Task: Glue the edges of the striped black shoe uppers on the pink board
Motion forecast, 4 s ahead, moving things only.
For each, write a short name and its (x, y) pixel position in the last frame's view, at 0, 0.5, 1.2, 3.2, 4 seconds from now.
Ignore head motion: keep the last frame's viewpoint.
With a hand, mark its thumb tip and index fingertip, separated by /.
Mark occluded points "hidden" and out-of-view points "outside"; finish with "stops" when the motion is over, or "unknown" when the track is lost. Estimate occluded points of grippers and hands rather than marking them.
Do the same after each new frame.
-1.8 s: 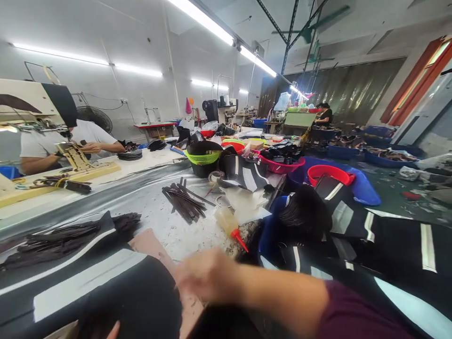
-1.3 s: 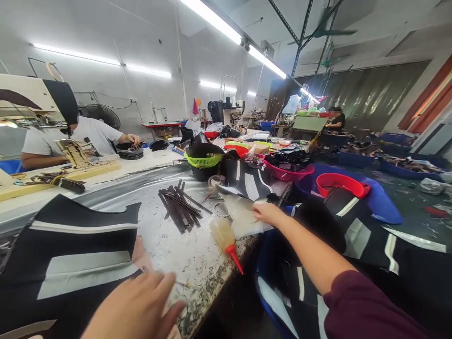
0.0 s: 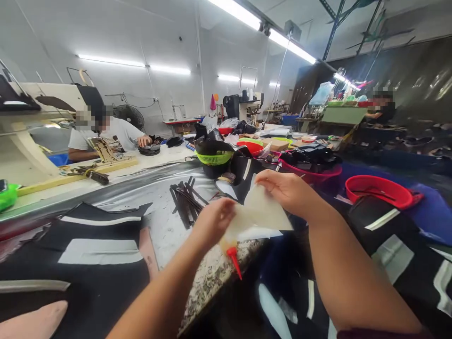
black striped shoe upper: (85, 264) (85, 264) (82, 327) outside outside
glue bottle with red nozzle: (230, 248) (230, 248) (230, 248) hidden (162, 252)
white toe reinforcement piece: (244, 218) (155, 244) outside outside outside
cream reinforcement sheet: (267, 207) (226, 207) hidden hidden hidden
left hand: (234, 216)/(234, 208) (189, 259)/(191, 241) outside outside outside/(139, 305)
right hand: (262, 183)/(256, 187) (244, 196)/(242, 195) outside unknown

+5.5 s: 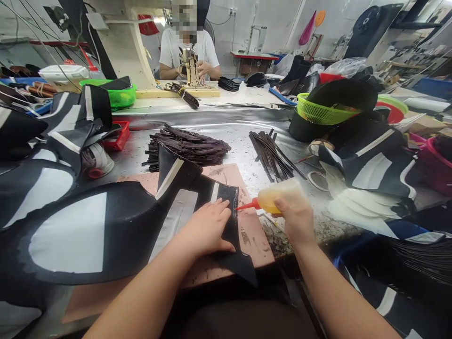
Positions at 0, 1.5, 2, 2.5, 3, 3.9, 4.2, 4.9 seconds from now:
black striped shoe upper: (145, 226) (153, 228) (161, 236) (132, 216) (152, 231) (150, 233) (152, 235) (151, 231)
glue bottle with red nozzle: (278, 199) (323, 236) (354, 231) (347, 223) (312, 203) (223, 162) (232, 175) (248, 195)
white toe reinforcement piece: (71, 235) (83, 239) (113, 199) (134, 171) (184, 164) (165, 175) stops
left hand: (231, 253)/(229, 215) (217, 242)/(206, 229) (118, 275)/(136, 284) (194, 211)/(192, 206) (201, 246)/(198, 204) (203, 248)/(192, 197) stops
right hand: (275, 201)/(278, 198) (336, 233)/(317, 216) (371, 232)/(339, 216) (365, 224)/(338, 208) (321, 202)/(304, 195) (216, 166)/(227, 157) (225, 174)/(231, 167) (246, 197)/(248, 189)

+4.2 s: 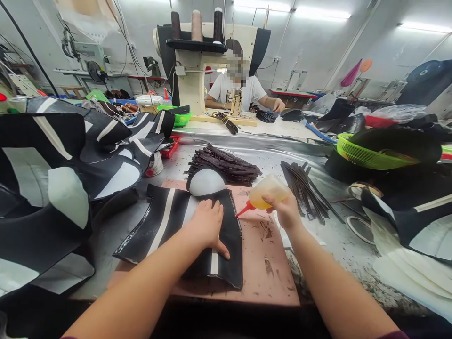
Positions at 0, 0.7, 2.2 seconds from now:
glue bottle with red nozzle: (266, 194) (280, 218) (286, 252)
right hand: (261, 192)/(266, 187) (278, 218)/(280, 212) (288, 255)/(290, 240)

